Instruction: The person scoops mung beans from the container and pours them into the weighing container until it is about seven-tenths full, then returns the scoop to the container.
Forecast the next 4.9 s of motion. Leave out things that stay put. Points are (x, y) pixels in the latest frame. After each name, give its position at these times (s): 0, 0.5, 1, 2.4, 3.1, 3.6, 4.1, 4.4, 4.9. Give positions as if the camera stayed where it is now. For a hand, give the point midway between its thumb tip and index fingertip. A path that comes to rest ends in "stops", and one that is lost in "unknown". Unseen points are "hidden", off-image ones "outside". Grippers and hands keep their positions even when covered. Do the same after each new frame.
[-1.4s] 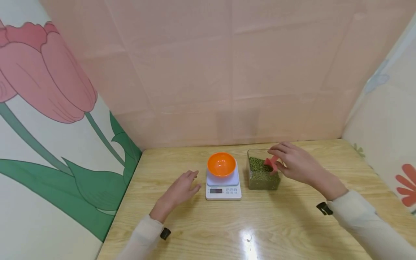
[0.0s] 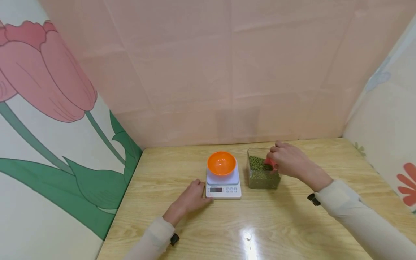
right hand: (281, 165) (283, 163) (285, 162) (289, 156) (286, 159) stops

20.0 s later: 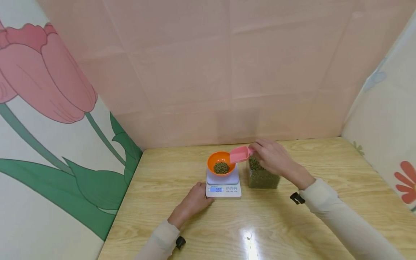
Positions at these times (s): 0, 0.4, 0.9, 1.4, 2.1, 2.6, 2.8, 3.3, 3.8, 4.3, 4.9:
pink plastic scoop: (241, 154) (245, 152) (254, 151) (262, 151) (269, 154) (270, 156) (270, 157) (269, 159) (267, 159) (266, 160) (264, 160)
right hand: (258, 152) (263, 151) (272, 150) (280, 150) (287, 152) (288, 154) (286, 155) (285, 157) (283, 158) (281, 157) (279, 158)

